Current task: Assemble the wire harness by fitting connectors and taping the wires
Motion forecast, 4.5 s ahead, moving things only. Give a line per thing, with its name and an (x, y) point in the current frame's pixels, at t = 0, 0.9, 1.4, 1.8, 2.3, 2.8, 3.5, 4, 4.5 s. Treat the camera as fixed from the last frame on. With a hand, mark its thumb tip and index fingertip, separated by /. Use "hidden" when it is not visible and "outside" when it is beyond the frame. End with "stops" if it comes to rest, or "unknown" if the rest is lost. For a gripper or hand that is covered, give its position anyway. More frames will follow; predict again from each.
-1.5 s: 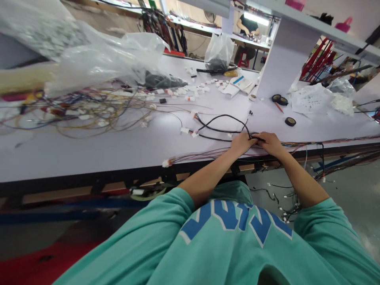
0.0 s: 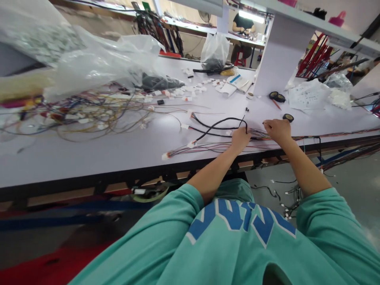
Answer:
wire harness with white connectors: (256, 136) (256, 136) (254, 136) (255, 135) (254, 137) (254, 137) (243, 136) (242, 137) (236, 138)
left hand: (247, 133)/(248, 130) (247, 125)/(244, 137) (249, 131)/(244, 139) (227, 130)/(224, 136) (179, 147)/(178, 150) (175, 145)/(171, 146) (171, 155)/(172, 152) (168, 162)/(170, 160) (166, 150)/(166, 137)
right hand: (265, 124)/(263, 125) (249, 133)/(246, 134) (246, 134)/(247, 138) (250, 127)/(249, 130) (330, 151)/(332, 144) unknown

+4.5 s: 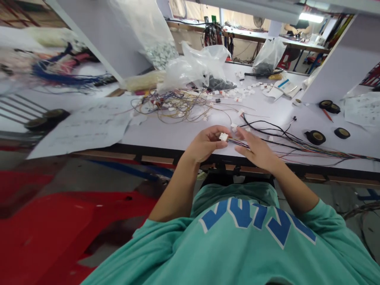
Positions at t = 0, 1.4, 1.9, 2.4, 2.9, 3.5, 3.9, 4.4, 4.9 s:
black tape roll: (316, 137) (316, 137) (315, 134) (296, 144) (295, 147) (294, 130) (293, 140) (286, 136) (285, 133)
wire harness with white connectors: (291, 147) (310, 148) (310, 145) (311, 145) (312, 145) (312, 146) (314, 146) (310, 147) (313, 146)
left hand: (230, 145)/(229, 134) (287, 147)/(288, 151) (286, 133)/(284, 134) (283, 141)/(287, 136) (293, 135)/(288, 141) (301, 145)/(285, 144) (298, 148)/(293, 143) (282, 144)/(283, 147) (302, 137)/(290, 143)
right hand: (237, 146)/(235, 136) (304, 138)/(299, 135) (311, 139)/(309, 132) (296, 151)/(292, 140) (292, 150)/(288, 139) (288, 144)/(281, 138) (300, 140)/(289, 139) (287, 145)/(286, 143) (291, 148)/(294, 151)

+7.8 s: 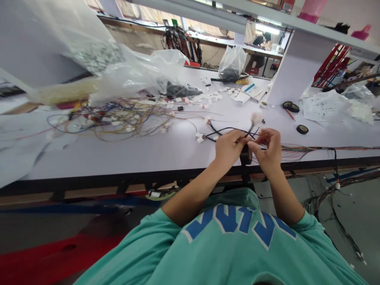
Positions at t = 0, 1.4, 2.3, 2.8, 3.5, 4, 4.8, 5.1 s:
black tape roll: (246, 155) (237, 141) (226, 150) (230, 155) (230, 156) (242, 144) (238, 154) (239, 156)
wire harness with white connectors: (271, 147) (263, 145) (265, 147) stops
left hand: (247, 137)/(245, 143) (219, 135)/(220, 140) (227, 140)/(228, 143) (226, 138)/(227, 142) (228, 135)/(224, 144) (229, 138)/(230, 143) (240, 139)/(237, 145) (240, 138)/(237, 144)
right hand: (248, 142)/(254, 137) (235, 143)/(231, 138) (232, 146)/(231, 142) (232, 170)/(227, 168) (238, 156)/(225, 157) (240, 143)/(236, 142) (242, 144)/(239, 143) (241, 169)/(235, 170)

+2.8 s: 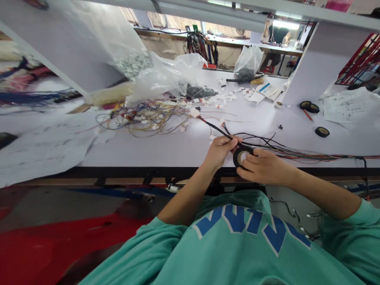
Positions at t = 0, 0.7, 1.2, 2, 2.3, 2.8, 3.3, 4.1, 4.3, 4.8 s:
black tape roll: (243, 157) (244, 158) (256, 146) (252, 156) (252, 158) (253, 156) (258, 161) (263, 156) (262, 159) (269, 156)
left hand: (240, 140)/(241, 143) (242, 136)/(237, 145) (244, 140)/(243, 145) (254, 141)/(250, 147) (254, 140)/(251, 146) (260, 144)/(258, 146) (257, 134)/(252, 140) (266, 130)/(266, 134) (268, 142)/(265, 147) (266, 142)/(264, 145)
right hand: (245, 173)/(240, 170) (251, 159)/(239, 158) (254, 145)/(249, 143) (255, 146)/(252, 145) (254, 172)/(248, 172) (260, 145)/(254, 145) (261, 170)/(257, 171) (265, 148)/(265, 149) (263, 147)/(264, 149) (267, 170)/(262, 165)

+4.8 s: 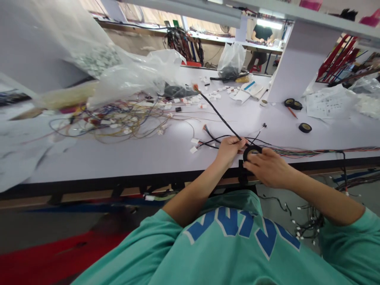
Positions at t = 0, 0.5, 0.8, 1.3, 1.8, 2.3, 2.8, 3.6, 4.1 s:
black tape roll: (252, 155) (249, 149) (253, 153) (261, 138) (260, 143) (264, 146) (265, 138) (280, 134) (280, 134)
left hand: (249, 140)/(247, 143) (253, 134)/(255, 136) (253, 130)/(252, 135) (253, 134)/(252, 138) (256, 139)/(250, 140) (255, 143)/(256, 145) (253, 146)/(255, 140) (246, 163)/(249, 160) (216, 160)/(222, 165)
right hand: (251, 169)/(246, 164) (260, 139)/(255, 137) (257, 159)/(248, 159) (265, 141)/(258, 137) (260, 146)/(252, 141) (258, 144)/(258, 144) (254, 152)/(254, 154) (258, 140)/(253, 140) (244, 136)/(249, 138)

